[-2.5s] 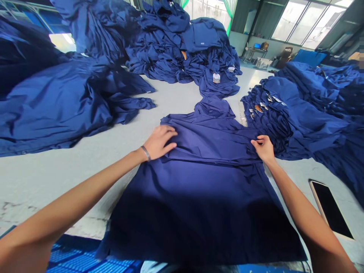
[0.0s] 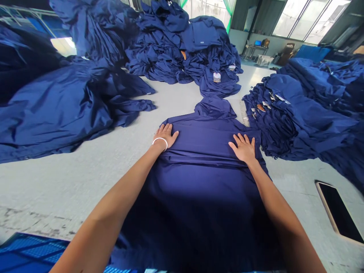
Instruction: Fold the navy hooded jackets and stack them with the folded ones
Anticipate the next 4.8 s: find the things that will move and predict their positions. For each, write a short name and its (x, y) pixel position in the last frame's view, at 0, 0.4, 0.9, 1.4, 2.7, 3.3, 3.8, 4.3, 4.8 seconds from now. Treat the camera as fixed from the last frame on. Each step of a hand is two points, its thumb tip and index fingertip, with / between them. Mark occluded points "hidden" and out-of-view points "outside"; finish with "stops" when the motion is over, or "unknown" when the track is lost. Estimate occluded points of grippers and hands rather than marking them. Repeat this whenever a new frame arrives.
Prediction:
navy hooded jacket with hang tag: (208, 180) (204, 180) (205, 173) (206, 172) (208, 181) (207, 179) (208, 171) (209, 167) (208, 166)
left hand: (177, 131)/(170, 125) (176, 128)/(172, 126) (194, 105)/(195, 105) (203, 105)/(203, 102) (190, 142)/(189, 145) (192, 138)/(198, 135) (194, 122)/(201, 120) (186, 106)/(184, 108) (194, 112)/(197, 108)
right hand: (230, 142)/(234, 135) (232, 141)/(234, 136) (233, 107)/(232, 110) (224, 105)/(224, 106) (234, 148)/(230, 148) (236, 139)/(229, 133) (229, 121)/(224, 120) (243, 109)/(243, 111) (233, 114)/(231, 114)

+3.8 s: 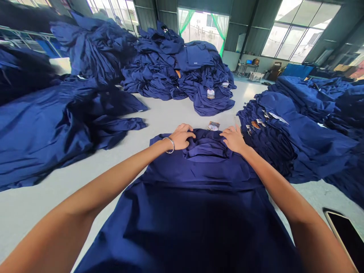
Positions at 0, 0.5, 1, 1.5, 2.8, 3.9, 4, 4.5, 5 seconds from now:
left hand: (186, 142)/(195, 139) (178, 126)/(177, 127) (187, 132)/(190, 127) (198, 160)/(199, 161) (202, 161)/(204, 151) (187, 141)/(190, 141) (190, 143)/(191, 143) (190, 149)/(191, 149) (182, 147)/(183, 146)
right hand: (225, 140)/(219, 138) (238, 127)/(238, 129) (228, 133)/(225, 132) (220, 134)/(219, 134) (209, 161)/(206, 152) (217, 143)/(216, 143) (214, 145)/(212, 144) (213, 147)/(210, 146) (221, 142)/(220, 140)

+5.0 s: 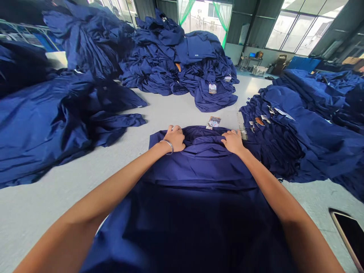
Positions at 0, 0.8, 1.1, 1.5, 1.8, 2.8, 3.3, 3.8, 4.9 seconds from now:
navy hooded jacket with hang tag: (202, 197) (203, 196) (202, 198) (201, 198) (202, 198) (202, 198) (202, 202) (200, 138) (199, 164)
left hand: (182, 144)/(183, 143) (201, 150)/(202, 147) (201, 153)/(200, 159) (204, 152)/(209, 146) (197, 144)/(192, 135) (182, 138)/(178, 127) (179, 143)/(176, 139) (168, 107)/(167, 103) (163, 161)/(172, 153)
right hand: (223, 139)/(221, 137) (214, 140)/(210, 138) (210, 140)/(207, 139) (207, 142)/(204, 136) (199, 149)/(199, 141) (226, 144)/(228, 132) (229, 143)/(227, 137) (234, 108)/(232, 108) (236, 173)/(226, 159)

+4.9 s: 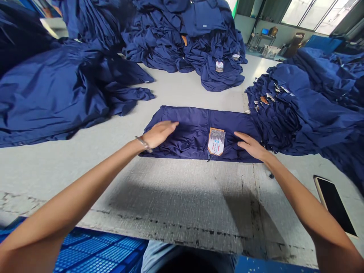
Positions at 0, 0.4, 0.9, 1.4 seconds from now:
left hand: (174, 128)/(181, 124) (202, 142)/(201, 130) (202, 143)/(200, 130) (197, 119)/(197, 108)
right hand: (236, 144)/(229, 133) (209, 144)/(207, 133) (212, 129)/(208, 118) (218, 117)/(216, 112)

